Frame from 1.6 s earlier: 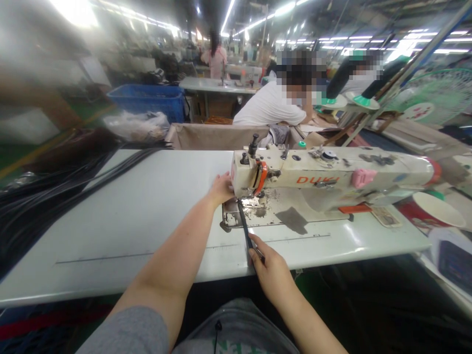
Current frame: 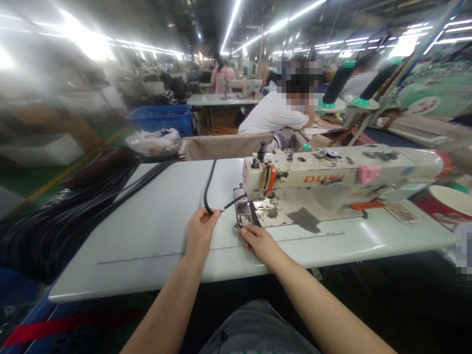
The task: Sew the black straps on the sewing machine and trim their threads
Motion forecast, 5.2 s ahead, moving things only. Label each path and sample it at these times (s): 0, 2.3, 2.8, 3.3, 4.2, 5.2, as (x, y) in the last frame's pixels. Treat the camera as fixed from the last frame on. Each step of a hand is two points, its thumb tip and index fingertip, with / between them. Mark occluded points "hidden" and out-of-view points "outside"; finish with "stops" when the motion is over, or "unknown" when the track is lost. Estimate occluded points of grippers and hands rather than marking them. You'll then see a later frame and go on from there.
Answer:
small thread snips: (240, 228) hidden hidden hidden hidden (262, 245)
right hand: (238, 226)/(238, 236) (259, 238)/(258, 224) (259, 238)/(258, 223) (266, 240)/(259, 224) (268, 242)/(257, 226) (268, 246)/(262, 228)

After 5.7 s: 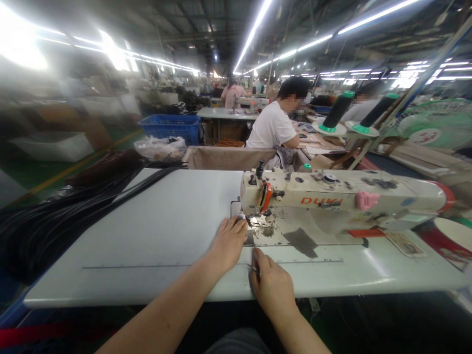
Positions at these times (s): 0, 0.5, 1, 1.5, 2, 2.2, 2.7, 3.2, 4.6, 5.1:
black strap: (248, 222) (248, 221) (245, 216) (233, 185) (222, 191) (221, 194) (221, 205) (217, 225) (247, 281) (250, 283)
small thread snips: (253, 267) (255, 273) (257, 278) (257, 278) (257, 278) (256, 278) (258, 275) hidden hidden hidden
left hand: (243, 235)/(249, 225) (240, 235)/(250, 226) (243, 213)/(250, 208) (243, 216)/(246, 213) (240, 222)/(242, 222) (241, 226)/(243, 225) (247, 237)/(248, 229) (247, 250)/(252, 240) (252, 263)/(251, 252) unknown
right hand: (259, 268)/(255, 249) (261, 268)/(255, 258) (260, 269)/(255, 260) (260, 269)/(255, 261) (260, 269)/(255, 261) (260, 270)/(255, 260) (262, 269)/(256, 261) (271, 256)/(264, 257) outside (354, 336)/(350, 342)

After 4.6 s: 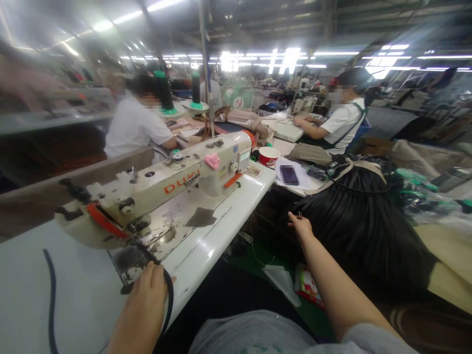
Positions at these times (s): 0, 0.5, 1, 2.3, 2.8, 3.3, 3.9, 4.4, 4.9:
black strap: (170, 295) (172, 295) (174, 294) (168, 283) (146, 258) (129, 249) (106, 232) (96, 221) (90, 211)
black strap: (301, 211) (259, 252) (282, 222) hidden hidden hidden (177, 269) (174, 266) (172, 265)
right hand: (289, 212)/(291, 216) (258, 239)/(258, 243) (272, 217)/(270, 223) unknown

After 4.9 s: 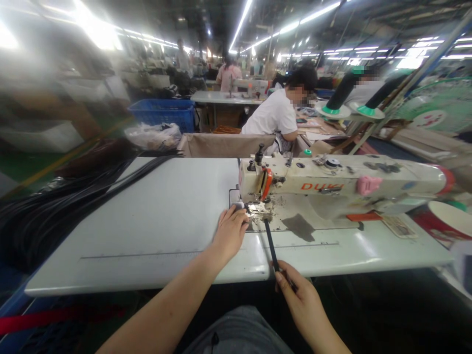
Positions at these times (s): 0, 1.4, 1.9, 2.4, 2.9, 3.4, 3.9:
black strap: (240, 169) (240, 190) (235, 169) (210, 181) (186, 193) (180, 202) (181, 201)
black strap: (273, 252) (252, 227) (253, 226) (249, 224) (249, 224) (249, 224) (246, 215)
small thread snips: (289, 280) (263, 244) (265, 243) (244, 240) (221, 236) (208, 236) (250, 239)
left hand: (243, 222)/(247, 222) (243, 193)/(248, 185) (237, 184)/(236, 188) (221, 196)/(217, 201) (197, 222)/(195, 221) (190, 240)/(187, 238) (181, 239)/(181, 237)
right hand: (276, 271)/(272, 265) (259, 243)/(253, 231) (261, 243)/(256, 231) unknown

